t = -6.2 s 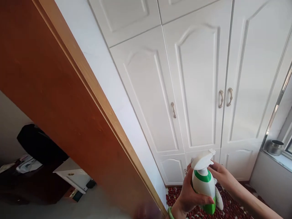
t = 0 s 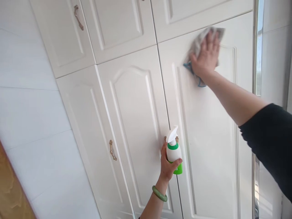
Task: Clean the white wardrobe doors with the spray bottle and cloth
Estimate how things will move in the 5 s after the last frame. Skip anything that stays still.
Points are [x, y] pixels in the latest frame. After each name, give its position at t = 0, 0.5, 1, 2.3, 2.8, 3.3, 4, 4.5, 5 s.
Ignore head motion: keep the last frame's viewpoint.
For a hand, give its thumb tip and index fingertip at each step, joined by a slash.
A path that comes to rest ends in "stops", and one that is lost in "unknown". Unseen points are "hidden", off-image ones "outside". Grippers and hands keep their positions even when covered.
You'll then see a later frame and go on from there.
white and green spray bottle: hidden hidden [172, 153] [121, 136] [123, 135] [122, 136] [108, 206] outside outside
grey cloth with blue trim: [203, 54] [195, 40] [186, 39] [104, 73] [116, 75] [151, 80] [131, 85] [115, 122] [109, 86]
right hand: [187, 56]/[200, 39] [184, 45]/[190, 27] [171, 37]/[182, 21] [95, 80]/[94, 67] [111, 83]/[108, 71] [143, 86]/[147, 70] [118, 89]/[125, 79] [110, 130]/[107, 118] [102, 94]/[104, 80]

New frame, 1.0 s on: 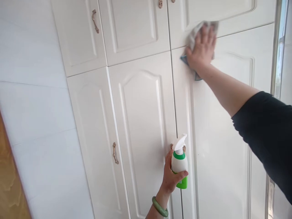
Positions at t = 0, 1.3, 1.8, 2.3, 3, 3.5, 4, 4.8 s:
white and green spray bottle: [180, 164] [127, 141] [129, 140] [128, 140] [109, 217] outside outside outside
grey cloth with blue trim: [201, 47] [115, 75] [127, 78] [163, 86] [141, 89] [121, 126] [119, 88] [130, 164]
left hand: [188, 173]/[178, 151] [129, 147]/[131, 136] [130, 146]/[132, 136] [129, 147]/[132, 137] outside/[116, 205] outside outside outside
right hand: [186, 44]/[198, 30] [106, 82]/[106, 69] [121, 86]/[119, 73] [153, 91]/[159, 75] [127, 92]/[135, 83] [116, 133]/[114, 121] [111, 96]/[114, 82] [126, 172]/[125, 162]

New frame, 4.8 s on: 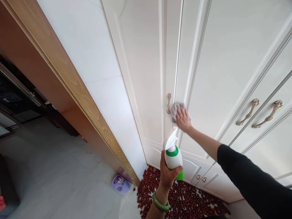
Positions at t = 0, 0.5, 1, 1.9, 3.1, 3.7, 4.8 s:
white and green spray bottle: [173, 158] [169, 162] [183, 151] [198, 162] [174, 164] [162, 171] [181, 166]
grey cloth with blue trim: [179, 113] [187, 88] outside [215, 133] [198, 109] [181, 133] [222, 91]
left hand: [181, 166]/[172, 153] [177, 168]/[165, 153] [191, 157]/[179, 142] [209, 173]/[195, 157] [184, 171]/[172, 161] [171, 175]/[159, 165] [191, 174]/[177, 159]
right hand: [176, 119]/[173, 111] [186, 94]/[177, 85] outside [212, 138]/[207, 132] [195, 108]/[188, 103] [179, 137]/[174, 132] [217, 91]/[219, 76]

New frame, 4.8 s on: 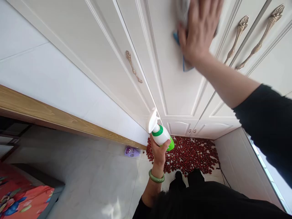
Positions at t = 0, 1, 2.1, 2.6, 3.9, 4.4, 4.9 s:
white and green spray bottle: [160, 134] [161, 136] [155, 147] [175, 142] [191, 129] [194, 125] [175, 134]
grey cloth with blue trim: [192, 26] [213, 88] [209, 104] [268, 43] [243, 121] [203, 118] [201, 102]
left hand: [169, 138]/[157, 129] [169, 140]/[158, 131] [163, 153]/[149, 138] [185, 147]/[170, 131] [200, 134]/[186, 124] [205, 129]/[187, 120] [187, 138]/[170, 130]
right hand: [184, 25]/outside [210, 93]/[206, 85] [214, 103]/[214, 92] [253, 51]/[274, 30] [238, 113]/[245, 112] [194, 111]/[197, 108] [206, 98]/[207, 89]

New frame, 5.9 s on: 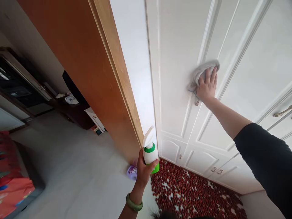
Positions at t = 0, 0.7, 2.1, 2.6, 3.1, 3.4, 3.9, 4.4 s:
white and green spray bottle: [151, 153] [155, 59] [133, 31] [131, 26] [128, 25] [123, 25] [121, 26] [121, 25]
grey cloth with blue trim: [203, 77] [203, 31] hidden hidden [221, 26] [217, 7] outside hidden
left hand: [158, 158]/[149, 149] [161, 66]/[153, 64] [141, 27]/[137, 36] [140, 26]/[136, 34] [136, 26]/[132, 35] [133, 26]/[129, 33] [129, 23]/[127, 31] [131, 25]/[127, 32]
right hand: [198, 85]/[200, 76] [186, 37]/[201, 19] unknown

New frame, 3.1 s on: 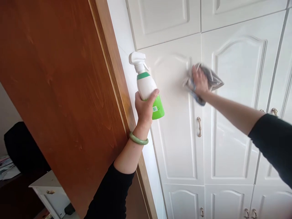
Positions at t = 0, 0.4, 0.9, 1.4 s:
grey cloth with blue trim: [203, 82] [194, 73] [166, 59] hidden
right hand: [183, 88]/[188, 76] [181, 72]/[185, 60] [147, 57]/[150, 44] unknown

